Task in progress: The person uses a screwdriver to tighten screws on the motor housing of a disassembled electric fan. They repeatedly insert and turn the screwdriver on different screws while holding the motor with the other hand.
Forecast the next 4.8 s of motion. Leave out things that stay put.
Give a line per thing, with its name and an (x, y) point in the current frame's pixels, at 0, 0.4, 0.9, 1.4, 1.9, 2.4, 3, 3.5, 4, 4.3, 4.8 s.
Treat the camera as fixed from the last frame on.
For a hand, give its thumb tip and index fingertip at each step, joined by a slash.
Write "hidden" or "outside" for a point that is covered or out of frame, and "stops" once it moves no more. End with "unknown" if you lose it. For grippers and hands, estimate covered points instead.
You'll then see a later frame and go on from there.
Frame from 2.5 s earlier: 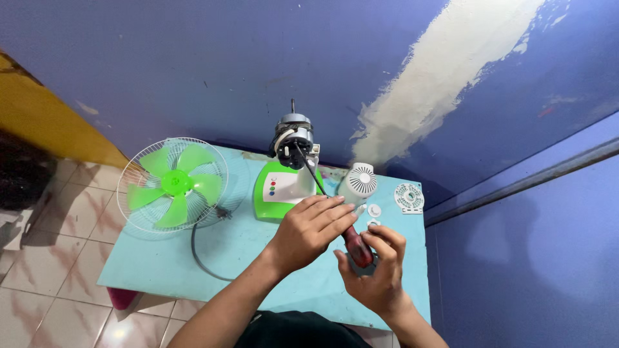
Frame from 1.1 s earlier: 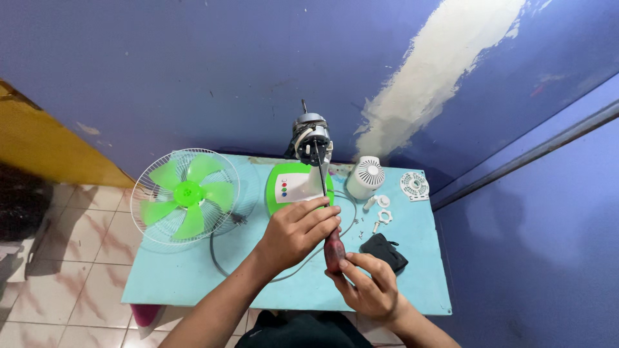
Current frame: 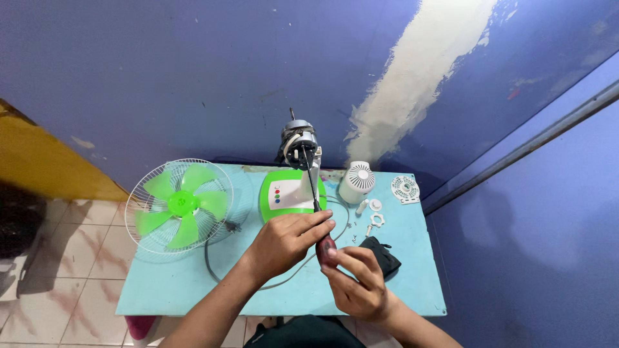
long screwdriver with red and black handle: (317, 207) (315, 208) (314, 211) (319, 210) (331, 210) (335, 210) (368, 222) (370, 233) (352, 253) stops
left hand: (315, 237)/(330, 223) (315, 240)/(328, 225) (316, 244)/(327, 227) (318, 242)/(329, 224) (290, 150)/(303, 146) (299, 146)/(300, 150) (304, 143)/(308, 144) (333, 228)/(332, 222) (332, 234)/(333, 231) stops
right hand: (331, 269)/(329, 268) (325, 272)/(328, 264) (311, 273)/(328, 256) (323, 262)/(339, 235) (336, 254)/(351, 236) (345, 256)/(359, 238) (371, 259)/(384, 250) (387, 258)/(390, 246) (378, 257)/(371, 245) (374, 254)/(368, 243) (370, 251)/(367, 237)

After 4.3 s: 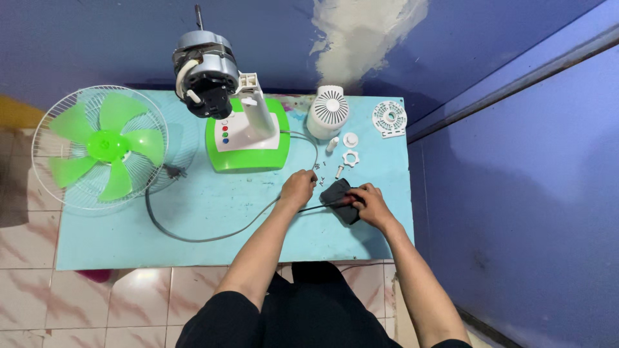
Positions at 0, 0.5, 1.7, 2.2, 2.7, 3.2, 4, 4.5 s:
small metal screw: hidden hidden hidden hidden (315, 189) (307, 191) (287, 194) (299, 191)
left hand: (314, 184)/(315, 180) (313, 182)/(313, 179) (320, 182)/(318, 179) (320, 180)/(318, 179) (313, 197)/(310, 187) (303, 198)/(304, 189) (288, 187)/(290, 191) (292, 197)/(298, 190)
right hand: (355, 205)/(349, 192) (349, 202)/(347, 187) (337, 191)/(337, 180) (338, 191)/(337, 179) (322, 196)/(320, 184) (312, 198)/(311, 191) (291, 199)/(291, 194) (304, 198)/(303, 192)

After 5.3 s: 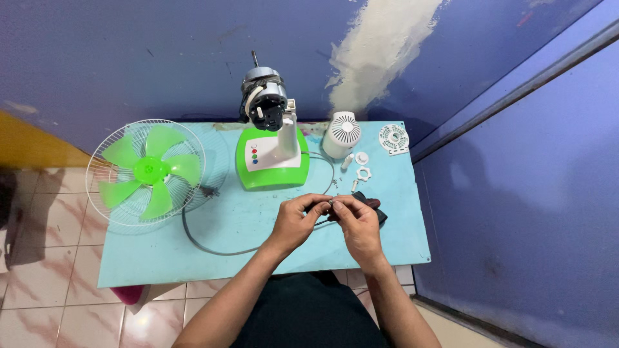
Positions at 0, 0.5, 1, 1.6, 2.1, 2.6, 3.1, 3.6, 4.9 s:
small metal screw: (331, 201) (336, 190) (323, 206) (329, 196) (333, 187) (334, 186) (326, 184) (313, 187) hidden
left hand: (327, 205)/(331, 198) (333, 196)/(333, 189) (323, 208)/(324, 205) (324, 209)/(325, 206) (334, 192)/(333, 185) (332, 187)/(333, 182) (320, 188)/(323, 184) (311, 186)/(309, 186) (262, 124)/(267, 120)
right hand: (339, 205)/(330, 201) (343, 194)/(339, 193) (343, 200)/(342, 199) (334, 200)/(338, 199) (336, 188)/(336, 186) (343, 191)/(338, 186) (333, 190)/(331, 182) (320, 189)/(319, 185) (271, 132)/(270, 129)

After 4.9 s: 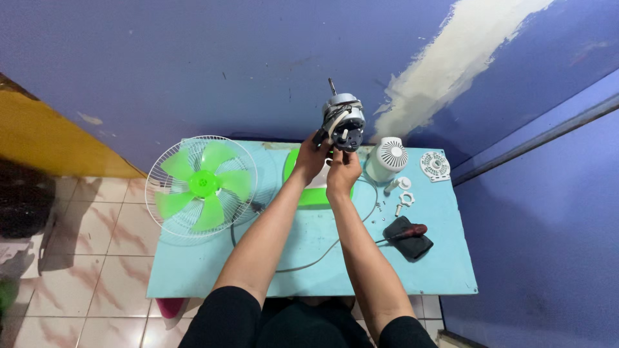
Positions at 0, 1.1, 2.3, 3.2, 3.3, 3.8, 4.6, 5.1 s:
long screwdriver with red and black handle: (392, 238) (392, 238) (392, 238) (392, 238) (392, 238) (377, 234) (399, 216) (391, 216)
left hand: (329, 139)/(332, 135) (330, 140)/(332, 140) (325, 145)/(328, 149) (327, 149)/(326, 149) (327, 149)/(327, 149) (332, 185)/(331, 189) (341, 195)/(341, 195) (336, 192)/(338, 190)
right hand: (338, 147)/(336, 144) (337, 146)/(335, 147) (336, 150)/(339, 154) (365, 183)/(364, 181) (363, 184)/(362, 182) (391, 218)/(385, 213) (417, 226)/(415, 214) (413, 231)/(413, 217)

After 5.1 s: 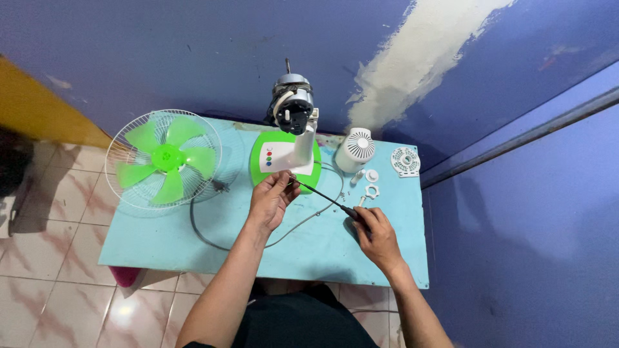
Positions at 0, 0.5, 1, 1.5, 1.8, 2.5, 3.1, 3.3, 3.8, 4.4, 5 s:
long screwdriver with red and black handle: (341, 207) (306, 204) (283, 195) (277, 187) (275, 185) (272, 184) (278, 184) (272, 184) (272, 184) (266, 185) (265, 187)
small metal screw: (292, 179) (274, 168) (284, 141) hidden hidden hidden hidden hidden hidden hidden hidden
left hand: (284, 176)/(288, 175) (267, 160)/(270, 162) (280, 138)/(280, 140) (281, 134)/(284, 134) (282, 134)/(285, 133) (280, 133)/(284, 134) (280, 131)/(283, 133) (280, 132)/(282, 134) (278, 130)/(282, 132) (277, 131)/(281, 132) (276, 125)/(278, 121)
right hand: (355, 224)/(356, 209) (321, 225)/(324, 210) (289, 220)/(297, 205) (281, 208)/(289, 198) (278, 206)/(287, 197) (280, 202)/(280, 197) (284, 211)/(289, 206) (274, 206)/(289, 203) (282, 205)/(283, 206) (266, 208)/(276, 207) (268, 207)/(277, 202)

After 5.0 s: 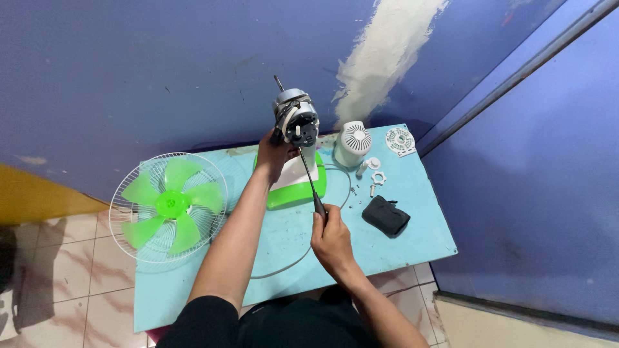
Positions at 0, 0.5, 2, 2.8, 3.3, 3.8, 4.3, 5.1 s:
right hand: (317, 214)/(323, 207) (320, 219)/(331, 215) (326, 220)/(334, 210) (316, 221)/(326, 220) (335, 212)/(323, 214) (329, 219)/(336, 202) (328, 216)/(325, 217) (338, 211)/(325, 210)

